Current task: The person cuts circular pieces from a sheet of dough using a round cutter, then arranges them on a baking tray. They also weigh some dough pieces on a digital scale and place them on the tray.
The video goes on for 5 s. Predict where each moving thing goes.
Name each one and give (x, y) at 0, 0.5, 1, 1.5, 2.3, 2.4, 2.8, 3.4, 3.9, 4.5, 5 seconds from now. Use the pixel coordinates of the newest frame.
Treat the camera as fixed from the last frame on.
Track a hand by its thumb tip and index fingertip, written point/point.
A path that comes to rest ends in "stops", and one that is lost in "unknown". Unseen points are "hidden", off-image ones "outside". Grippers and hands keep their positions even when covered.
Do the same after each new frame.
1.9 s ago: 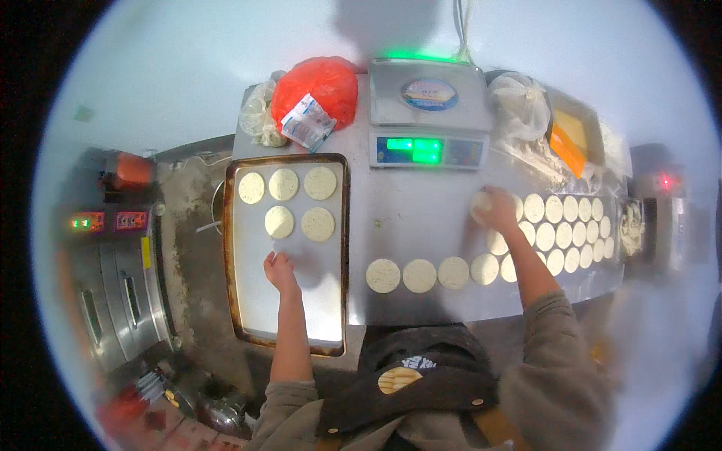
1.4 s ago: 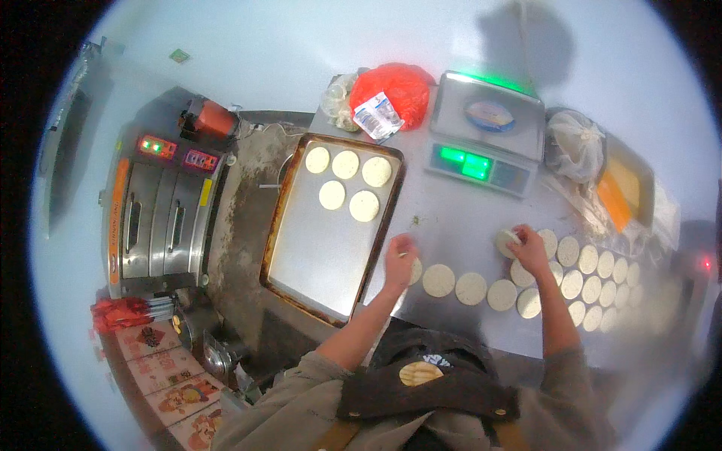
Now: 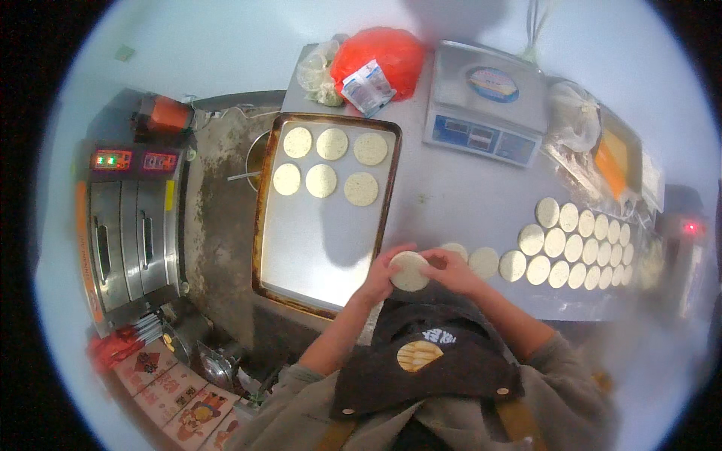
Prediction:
round dough piece: (408, 271) (355, 224) stops
round dough piece: (452, 256) (448, 258) (420, 280) (325, 219) stops
round dough piece: (484, 263) (484, 263) (484, 263) (480, 264) (442, 274) (435, 274) (322, 238) (284, 211) stops
round dough piece: (513, 266) (513, 266) (513, 266) (513, 266) (513, 266) (511, 265) (506, 265) (491, 274) (342, 264) stops
left hand: (404, 261)/(412, 247) (346, 218)/(345, 210) (405, 265)/(419, 256) (308, 215)/(317, 205) (419, 268)/(436, 259) (417, 265)/(430, 256) (305, 234)/(313, 223) (275, 226)/(267, 224) (332, 298)/(321, 291) (388, 288)/(381, 276) (479, 258)/(474, 240)
right hand: (424, 270)/(422, 258) (451, 258)/(449, 239) (438, 281)/(435, 265) (482, 264)/(483, 244) (473, 277)/(475, 258) (500, 273)/(506, 256) (503, 273)/(502, 257) (494, 269)/(492, 259) (344, 261)/(340, 252) (543, 212)/(554, 195) (543, 215)/(550, 203)

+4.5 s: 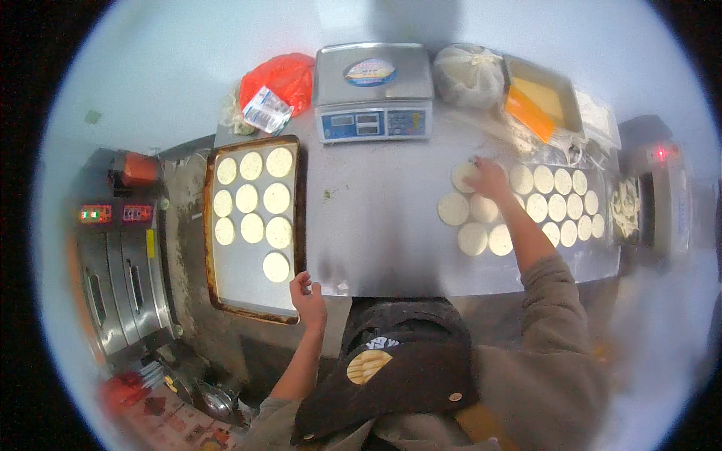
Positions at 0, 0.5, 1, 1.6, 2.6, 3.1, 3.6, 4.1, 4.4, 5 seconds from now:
round dough piece: (473, 238) (473, 238) (473, 238) (473, 238) (473, 238) (473, 238) (473, 238) (416, 257) (337, 286) (237, 291)
round dough piece: (501, 239) (501, 239) (501, 239) (501, 239) (501, 239) (501, 239) (499, 235) (472, 241) (461, 247) (347, 285)
round dough piece: (466, 177) (463, 184) (375, 251) (230, 265) (224, 260) stops
round dough piece: (453, 209) (453, 209) (450, 209) (407, 228) (247, 261) stops
left hand: (315, 283)/(306, 273) (398, 239)/(390, 223) (360, 246)/(373, 239) (221, 266)/(228, 258) (228, 273)/(225, 275) (334, 267)/(333, 263) (451, 255)/(446, 249) (412, 255)/(410, 246) (332, 288)/(327, 282) (235, 289)/(234, 284)
right hand: (466, 179)/(475, 160) (461, 181)/(467, 168) (446, 215)/(445, 193) (407, 220)/(407, 212) (289, 246)/(283, 230) (500, 249)/(500, 246) (492, 234)/(496, 236) (467, 242)/(480, 231) (461, 243)/(469, 235) (361, 272)/(358, 261)

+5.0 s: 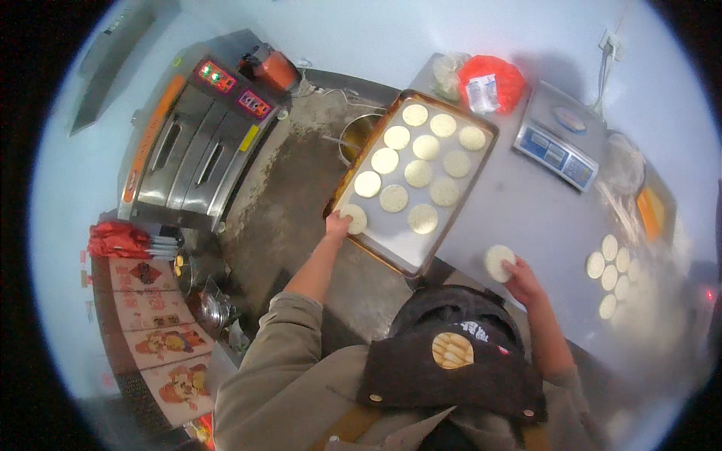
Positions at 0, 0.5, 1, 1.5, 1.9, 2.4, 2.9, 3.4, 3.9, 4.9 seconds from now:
round dough piece: (500, 263) (386, 231) (378, 226) stops
round dough piece: (608, 307) (608, 307) (608, 307) (608, 307) (606, 303) (550, 290) (406, 246) stops
left hand: (351, 216)/(349, 212) (356, 210)/(354, 201) (347, 228)/(345, 215) (469, 278)/(474, 269) (514, 285)/(516, 277) (534, 277)/(538, 274) (399, 237)/(395, 235) (395, 244)/(378, 237) (520, 279)/(520, 270) (633, 282)/(627, 277)
right hand: (504, 261)/(498, 253) (389, 231)/(395, 222) (493, 256)/(495, 257) (594, 311)/(602, 308) (599, 304)/(592, 305) (550, 294)/(546, 283) (554, 278)/(552, 276) (573, 294)/(572, 291) (644, 299)/(646, 294) (643, 293)/(643, 287)

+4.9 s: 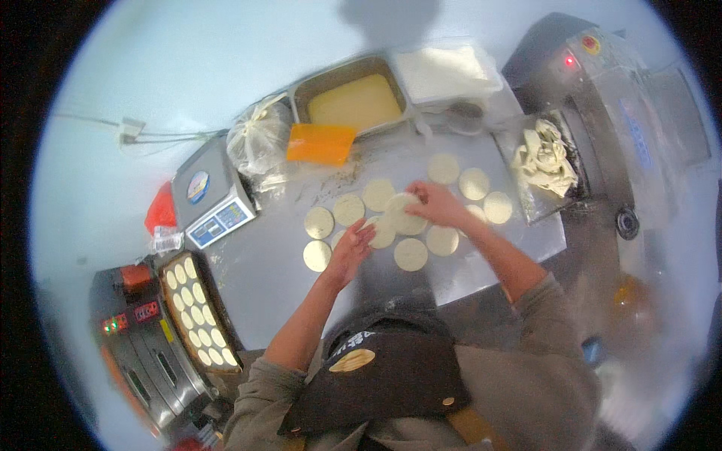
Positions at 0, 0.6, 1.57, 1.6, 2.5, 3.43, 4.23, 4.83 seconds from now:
round dough piece: (406, 213) (374, 272) (195, 199) (192, 198) stops
round dough piece: (474, 184) (471, 184) (227, 198) (221, 198) (205, 180) stops
round dough piece: (498, 207) (498, 207) (498, 207) (498, 207) hidden (507, 201) (434, 232) (358, 290)
left hand: (361, 236)/(368, 223) (371, 267)/(378, 258) (186, 194)/(186, 188) (181, 193)/(180, 186) (248, 318)/(249, 313) (310, 326)/(309, 319) (372, 255)/(394, 250) (344, 280)/(357, 270)
right hand: (411, 210)/(410, 200) (466, 180)/(477, 169) (238, 191)/(241, 186) (228, 190)/(232, 186) (232, 161)/(238, 151) (512, 204)/(514, 205) (448, 228)/(446, 217) (468, 213)/(482, 205)

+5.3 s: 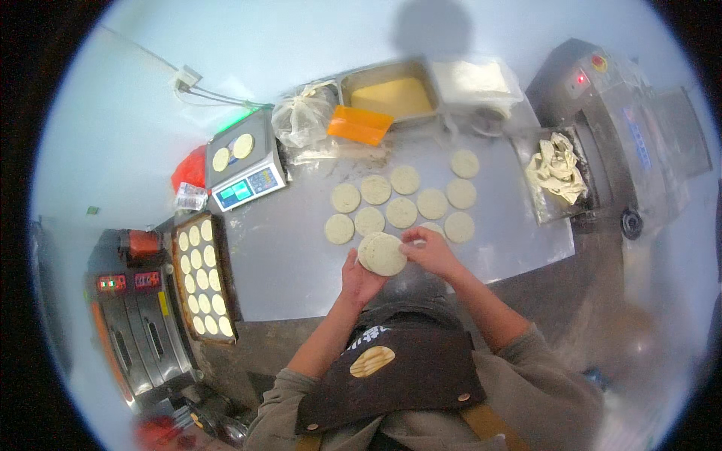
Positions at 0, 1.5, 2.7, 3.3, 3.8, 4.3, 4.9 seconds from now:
round dough piece: (373, 251) (302, 206) (283, 215) stops
round dough piece: (386, 255) (310, 217) (280, 235) stops
metal baking tray: hidden hidden outside (317, 412) (219, 323) (196, 296) (209, 290)
left hand: (353, 248)/(379, 240) (309, 203)/(314, 202) (337, 245)/(345, 246) (331, 374)/(335, 374) (191, 298)/(199, 298) (194, 329)/(199, 320) (212, 327)/(217, 322)
right hand: (409, 242)/(412, 233) (391, 258)/(401, 251) (401, 444)/(406, 441) (267, 405)/(267, 395) (268, 402)/(281, 390) (233, 285)/(235, 286) (246, 265)/(257, 263)

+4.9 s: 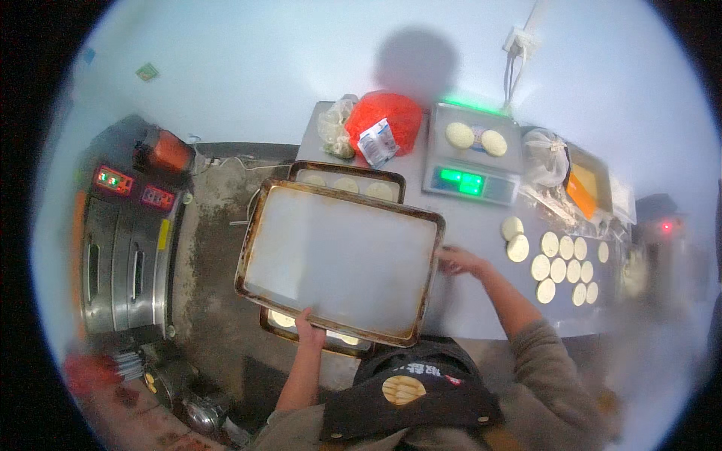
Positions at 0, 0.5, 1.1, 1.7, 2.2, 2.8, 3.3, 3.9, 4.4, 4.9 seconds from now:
round dough piece: (459, 135) (459, 135) (459, 135) (457, 136) (438, 242) (397, 272) (421, 265) stops
round dough piece: (494, 142) (493, 144) (436, 211) (411, 242) (418, 232) stops
round dough piece: (512, 229) (512, 229) (512, 229) (512, 229) (512, 229) (512, 229) (512, 229) (506, 223) (502, 235) (445, 273)
round dough piece: (518, 247) (518, 247) (518, 247) (518, 247) (518, 247) (513, 248) (468, 273) (445, 275) (431, 276) (443, 285)
left hand: (308, 308)/(314, 302) (315, 328)/(295, 327) (405, 210)/(428, 203) (406, 237)/(403, 234) (406, 253)/(420, 242) (386, 270)/(379, 265) (434, 279)/(435, 269) (442, 285)/(429, 275) (439, 277)/(414, 292) (442, 279)/(430, 279)
right hand: (441, 253)/(441, 255) (489, 145)/(502, 144) (457, 179)/(453, 169) (455, 135)/(466, 124) (448, 231)/(445, 219) (516, 247)/(523, 237) (489, 268)/(484, 258) (505, 225)/(515, 213) (511, 232)/(505, 227) (449, 270)/(435, 262)

